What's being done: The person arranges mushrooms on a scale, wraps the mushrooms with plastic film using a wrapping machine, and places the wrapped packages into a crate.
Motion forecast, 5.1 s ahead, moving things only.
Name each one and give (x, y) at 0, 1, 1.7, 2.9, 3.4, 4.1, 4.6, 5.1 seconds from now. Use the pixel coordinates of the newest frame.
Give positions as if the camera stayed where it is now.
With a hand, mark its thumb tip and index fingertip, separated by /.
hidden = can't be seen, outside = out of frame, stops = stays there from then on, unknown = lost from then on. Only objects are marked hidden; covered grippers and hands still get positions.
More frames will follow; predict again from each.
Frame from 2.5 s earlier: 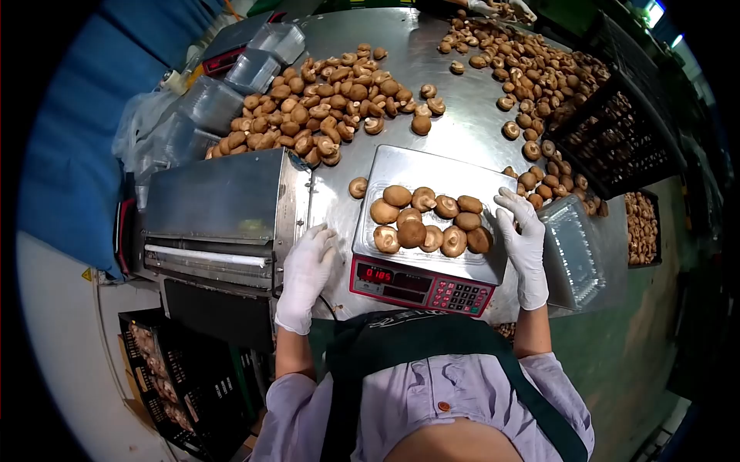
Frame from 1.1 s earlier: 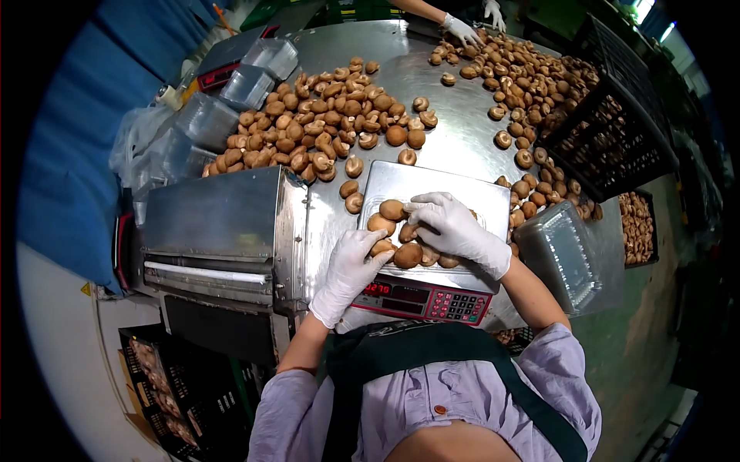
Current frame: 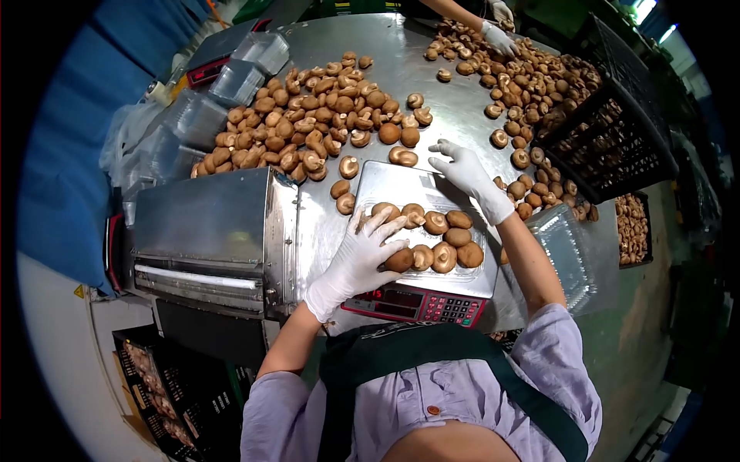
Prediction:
clear plastic tray of mushrooms: (425, 239) (425, 239) (425, 239) (396, 231) (200, 225) (166, 236) stops
sheet of clear plastic film: hidden hidden hidden hidden hidden (180, 280) (118, 197) (182, 222)
left hand: (395, 279)/(405, 243) (333, 234)/(330, 220) (347, 230)/(343, 218) (322, 229)/(321, 204) (167, 230)/(166, 213) (151, 277)/(152, 271) (99, 199)/(101, 191) (149, 213)/(163, 218)
right hand: (431, 162)/(430, 150) (503, 242)/(505, 229) (503, 240)/(502, 228) (469, 235)/(472, 239) (238, 214)/(252, 216) (227, 296)/(221, 285) (149, 198)/(143, 181) (213, 205)/(221, 221)

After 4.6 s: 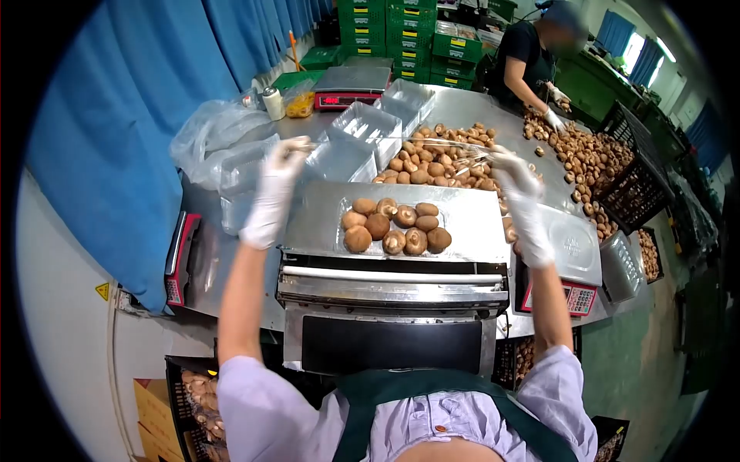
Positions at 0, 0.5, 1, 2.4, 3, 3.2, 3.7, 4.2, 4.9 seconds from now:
clear plastic tray of mushrooms: (395, 228) (397, 227) (399, 241) (415, 396) (397, 409) (367, 400) (221, 426) (217, 425) (271, 424)
sheet of clear plastic film: (399, 156) (397, 222) (400, 235) (413, 384) (403, 393) (372, 384) (221, 425) (217, 425) hidden
left hand: (303, 152)/(305, 144) (337, 205)/(344, 217) (335, 232)/(338, 236) (391, 431)/(422, 415) (372, 428)/(352, 396) (342, 414)/(325, 399) (220, 434)/(230, 437) (220, 439)/(228, 449) (392, 336)/(385, 319)
right hand: (496, 171)/(496, 155) (458, 209)/(458, 225) (466, 243)/(465, 252) (488, 307)/(469, 314) (404, 402)/(406, 407) (367, 373)/(368, 378) (356, 368)/(354, 373) (362, 370)/(359, 371) (617, 260)/(619, 257)

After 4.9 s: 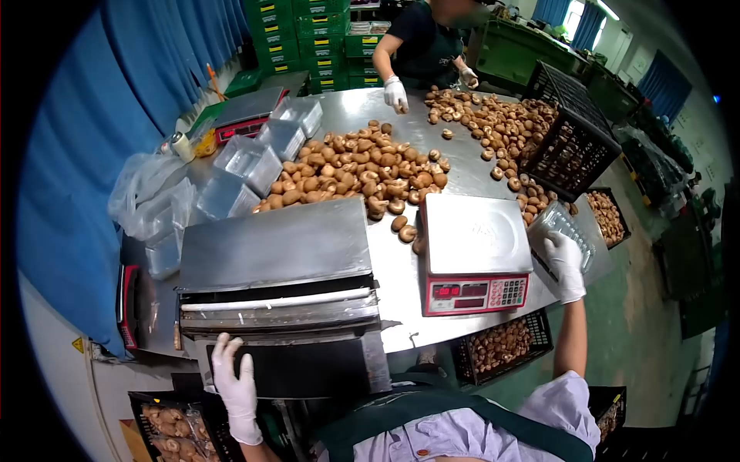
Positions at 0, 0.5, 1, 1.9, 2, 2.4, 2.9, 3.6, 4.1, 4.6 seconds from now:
clear plastic tray of mushrooms: (563, 237) (564, 234) (561, 237) (483, 227) stops
handful of brown mushrooms: hidden hidden hidden hidden hidden (412, 181) (413, 173) (411, 173) (484, 185) (492, 221)
left hand: (247, 361)/(238, 346) (428, 328)/(422, 314) (445, 307)/(440, 297) (377, 219)/(374, 229) (376, 207)/(381, 214) (380, 176)/(399, 189) (404, 160)/(397, 168) (420, 187)/(398, 176) (497, 198)/(467, 177) (489, 248)/(475, 202)
right hand: (546, 239)/(549, 234) (567, 255)/(570, 250) (570, 251)/(572, 250) (490, 179)/(486, 179) (475, 158)/(470, 163) (428, 150)/(418, 158) (425, 170)/(415, 158) (426, 184)/(413, 156) (501, 196)/(484, 165) (508, 247)/(510, 215)

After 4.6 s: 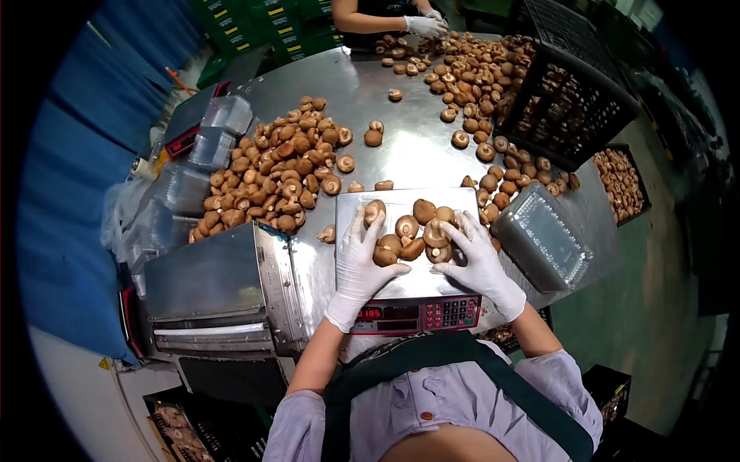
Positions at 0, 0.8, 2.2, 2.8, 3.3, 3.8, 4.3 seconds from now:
brown mushroom: hidden hidden (335, 205) (388, 226) stops
left hand: (408, 272)/(381, 213) (369, 236)/(362, 215) (337, 214)/(333, 188) (320, 234)/(319, 211) (362, 237)/(354, 225) (349, 228)/(346, 227) (308, 241)/(288, 219)
right hand: (437, 269)/(441, 224) (449, 248)/(437, 227) (479, 235)/(476, 228) stops

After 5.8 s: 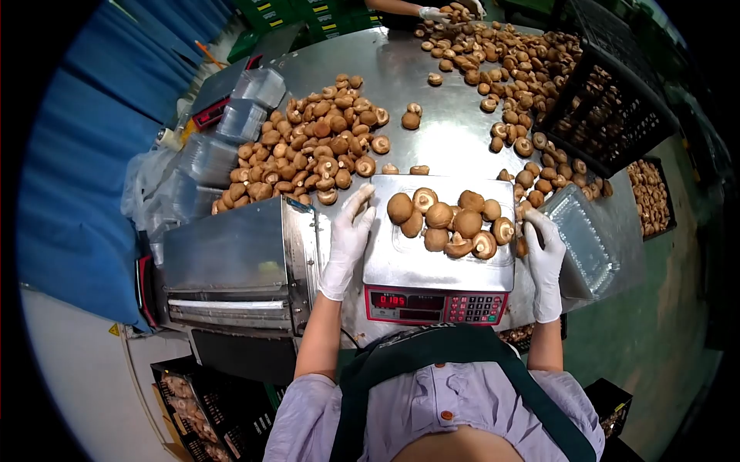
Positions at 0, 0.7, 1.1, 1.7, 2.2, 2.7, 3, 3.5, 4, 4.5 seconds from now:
clear plastic tray of mushrooms: (450, 225) (450, 225) (450, 225) (450, 225) (450, 225) (450, 225) (450, 225) (450, 225) (434, 229) (357, 248)
handful of brown mushrooms: (454, 224) (445, 228) (439, 226) (439, 226) (439, 226) (439, 226) (439, 226) (439, 226) (437, 226) (367, 241)
brown mushroom: (438, 215) (438, 215) (438, 215) (425, 226) (519, 325) hidden hidden hidden hidden hidden
brown mushroom: (400, 208) (400, 208) (400, 208) (400, 208) (400, 208) (400, 208) (400, 208) (400, 208) (385, 222) (294, 251)
brown mushroom: hidden hidden hidden hidden (324, 207) (327, 178) (375, 182) (419, 212) (418, 209) (348, 217)
left hand: (373, 212)/(371, 188) (415, 224)/(406, 195) (354, 199)/(355, 187) (415, 233)/(418, 198) (424, 262)/(427, 223) (334, 184)/(321, 173) (371, 178)/(370, 170) (360, 185)/(362, 176) (374, 227)/(377, 224) (299, 248)/(300, 239)
right hand: (528, 227)/(529, 215) (465, 238)/(475, 211) (503, 223)/(512, 204) (495, 230)/(497, 214) (515, 330)/(516, 305) (539, 300)/(545, 281) (528, 286)/(531, 267) (532, 276)/(533, 259) (498, 231)/(498, 234) (438, 249)/(442, 255)

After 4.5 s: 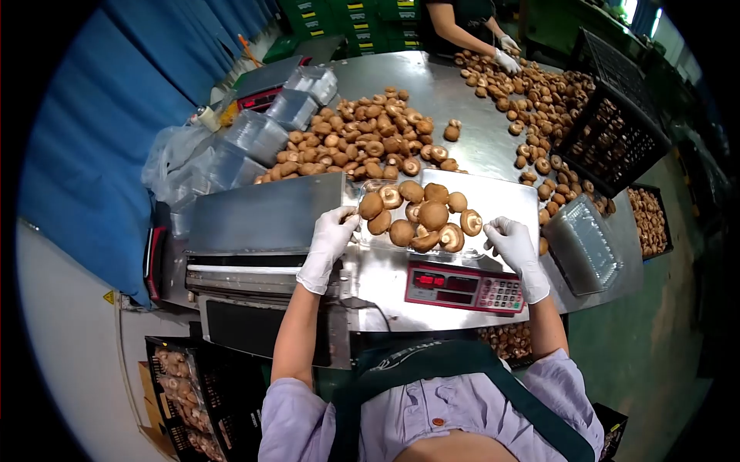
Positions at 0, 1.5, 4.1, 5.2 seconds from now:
clear plastic tray of mushrooms: (420, 217) (263, 222) hidden (267, 354)
handful of brown mushrooms: (423, 216) (263, 222) hidden (267, 354)

